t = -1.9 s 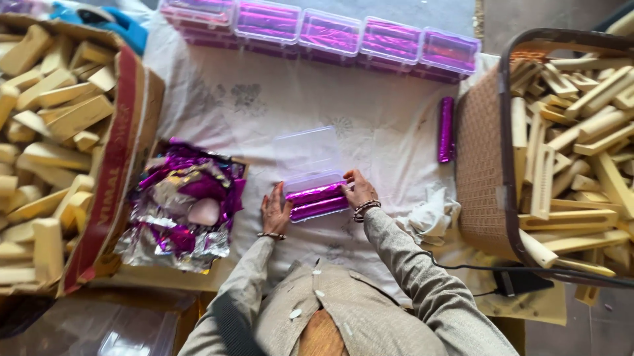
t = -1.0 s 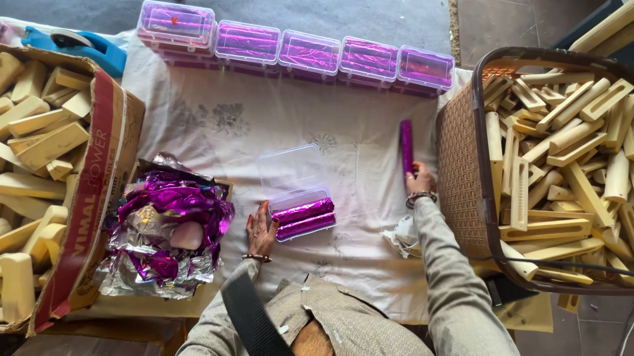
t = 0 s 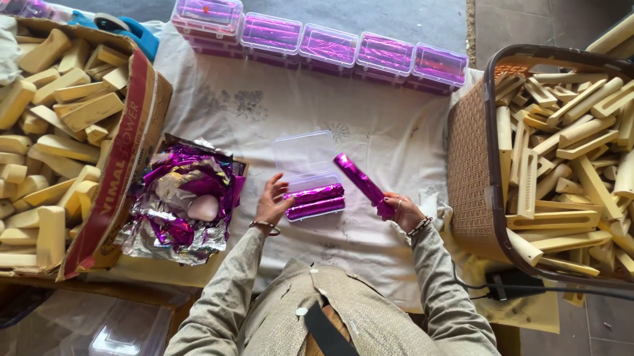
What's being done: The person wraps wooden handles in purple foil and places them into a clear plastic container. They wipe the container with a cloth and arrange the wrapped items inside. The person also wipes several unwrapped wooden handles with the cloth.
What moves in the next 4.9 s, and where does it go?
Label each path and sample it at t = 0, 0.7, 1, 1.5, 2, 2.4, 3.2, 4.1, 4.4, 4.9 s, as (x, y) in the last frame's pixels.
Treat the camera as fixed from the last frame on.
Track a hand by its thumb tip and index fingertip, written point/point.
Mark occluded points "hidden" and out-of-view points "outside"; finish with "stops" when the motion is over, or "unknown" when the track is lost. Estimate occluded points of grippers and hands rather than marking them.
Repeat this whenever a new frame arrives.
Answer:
purple foil-wrapped handle: (363, 184) (321, 204) (315, 190) (311, 185) stops
left hand: (292, 197)/(278, 173) (304, 209)/(301, 200) (300, 198)/(295, 186) (297, 195)/(292, 182) (295, 189)/(294, 175) (294, 187)/(293, 178) (293, 186)/(278, 166) (297, 200)/(281, 175) stops
right hand: (387, 199)/(376, 195) (353, 210)/(344, 196) (344, 189)/(340, 178) (338, 182)/(335, 174) (336, 179)/(336, 171) (336, 175)/(341, 168) (334, 178)/(345, 169) (338, 198)/(345, 182) (337, 198)/(344, 184) (405, 218)/(421, 206)

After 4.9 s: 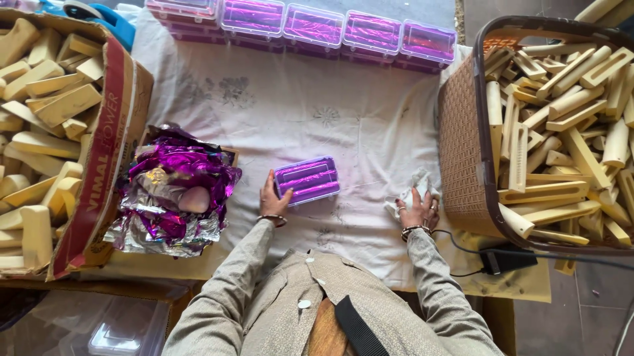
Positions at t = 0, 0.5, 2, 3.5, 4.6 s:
clear plastic container with hinged lid: (306, 181) (314, 179) (321, 192) (310, 185) (289, 139)
purple foil-wrapped handle: (304, 170) (317, 167) hidden (314, 176) (294, 132)
white wiping cloth: (416, 196) (281, 178) (302, 182) (335, 175) (348, 168)
left hand: (291, 191)/(270, 169) (290, 201)/(279, 178) (291, 188)/(294, 179) (296, 186)/(291, 171) (279, 142)/(266, 138)
right hand: (399, 201)/(413, 188) (285, 198)/(280, 183) (308, 201)/(309, 181) (337, 170)/(348, 161) (350, 174)/(358, 165)

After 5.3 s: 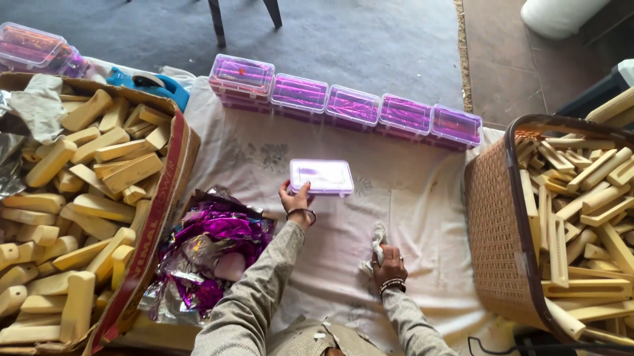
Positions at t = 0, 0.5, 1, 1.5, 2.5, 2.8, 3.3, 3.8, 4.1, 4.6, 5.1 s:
clear plastic container with hinged lid: (321, 177) (303, 91) (297, 85) (300, 78) (296, 96) stops
white wiping cloth: (376, 247) (370, 248) (369, 247) (371, 247) (370, 259) (370, 259) (385, 285) (396, 291) stops
left hand: (309, 183)/(290, 179) (284, 106)/(264, 110) (285, 104)/(269, 122) (285, 100)/(277, 113) (338, 269)/(337, 244) (335, 305)/(337, 276) (327, 298)/(331, 276) (328, 298)/(332, 276) (327, 297)/(331, 276) (328, 297)/(332, 276) (328, 294)/(330, 271)
right hand: (374, 255)/(381, 245) (369, 253)/(376, 246) (369, 255)/(376, 247) (370, 255)/(377, 247) (369, 265)/(376, 256) (368, 267)/(375, 256) (384, 280)/(392, 271) (529, 239)/(542, 235) (520, 236)/(542, 232) (524, 234)/(544, 229) (405, 242)/(398, 236)

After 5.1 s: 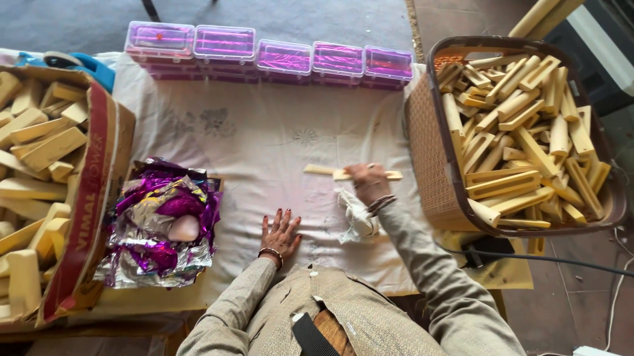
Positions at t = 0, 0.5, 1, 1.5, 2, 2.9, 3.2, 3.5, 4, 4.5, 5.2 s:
white wiping cloth: (357, 217) (357, 217) (358, 214) (318, 203) (350, 202) (361, 195) (344, 211) (378, 204) (373, 203) (365, 186) (330, 229)
slotted wooden handle: (369, 175) (324, 210) (328, 210) (344, 200) (336, 192) (315, 198) (331, 220) (334, 201) (301, 187) (349, 210) (322, 223)
slotted wooden handle: (327, 171) (302, 192) stops
left hand: (298, 236)/(298, 217) (298, 221)/(292, 201) (314, 224)/(310, 212) (329, 209)/(333, 213) (326, 202)/(333, 202) (311, 215)/(307, 213) (333, 219)/(337, 217) (328, 210)/(328, 206) (297, 200)/(294, 196) (333, 215)/(338, 217) (321, 233)/(326, 210)
right hand: (356, 172)/(350, 168) (335, 234)/(340, 208) (360, 218)/(360, 215) (326, 209)/(325, 206) (362, 182)/(353, 183) (351, 199)/(356, 194) (343, 203)/(344, 202) (379, 199)/(384, 201) (365, 208)/(367, 199) (374, 181)/(370, 182) (332, 234)/(330, 225)

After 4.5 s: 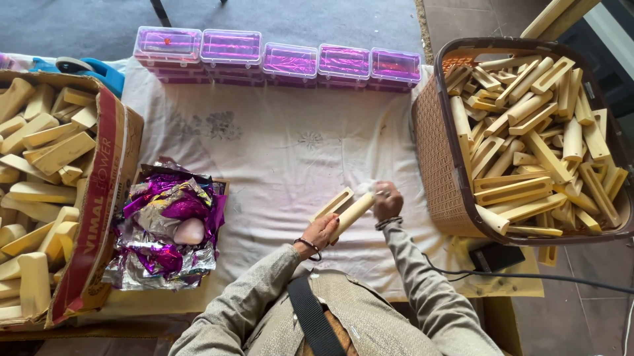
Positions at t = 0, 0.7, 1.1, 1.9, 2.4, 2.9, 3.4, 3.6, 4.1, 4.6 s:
white wiping cloth: (369, 190) (333, 233) (369, 204) (339, 207) (345, 211) (334, 226) (456, 127) (465, 126) (477, 127) (464, 131)
slotted wooden handle: (352, 215) (324, 228) (316, 191) (294, 182) stops
slotted wooden handle: (333, 206) (333, 206) (333, 206) (357, 211) (344, 197) (320, 221) (306, 196) stops
left hand: (336, 219)/(341, 221) (324, 237)/(329, 214) (314, 206)/(307, 190) (343, 219)/(345, 224) (339, 219)/(339, 216) (319, 222)/(324, 214) (304, 209)/(298, 192) (299, 211)/(297, 197) (293, 214)/(290, 202) (308, 219)/(308, 211)
right hand: (377, 185)/(374, 186) (335, 238)/(333, 229) (364, 212)/(368, 201) (341, 211)/(344, 209) (342, 200)/(337, 200) (336, 239)/(336, 225) (456, 129)/(470, 128) (458, 133)/(474, 127) (473, 131)/(482, 127) (458, 134)/(472, 131)

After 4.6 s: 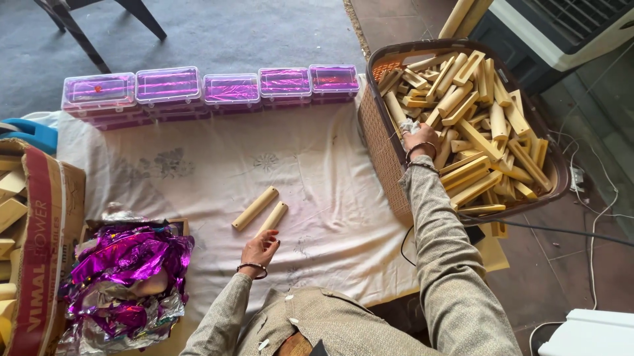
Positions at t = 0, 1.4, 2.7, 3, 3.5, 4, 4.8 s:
white wiping cloth: (410, 129) (350, 180) (438, 121) (364, 181) (429, 141) (431, 134) (402, 131)
slotted wooden handle: (396, 112) (302, 183) (288, 233) stops
slotted wooden handle: (455, 100) (455, 100) (447, 90) (335, 159) (313, 207) stops
slotted wooden handle: hidden (445, 154) (445, 154) (445, 154) (449, 143) (446, 141) (299, 202)
left hand: (278, 242)/(277, 233) (263, 223)/(262, 213) (277, 247)/(279, 251) stops
right hand: (405, 133)/(417, 127) (345, 176)/(348, 177) (437, 122)/(441, 121) (361, 180)/(359, 177) (427, 140)/(436, 136) (425, 134)/(443, 127) (404, 134)/(410, 127)

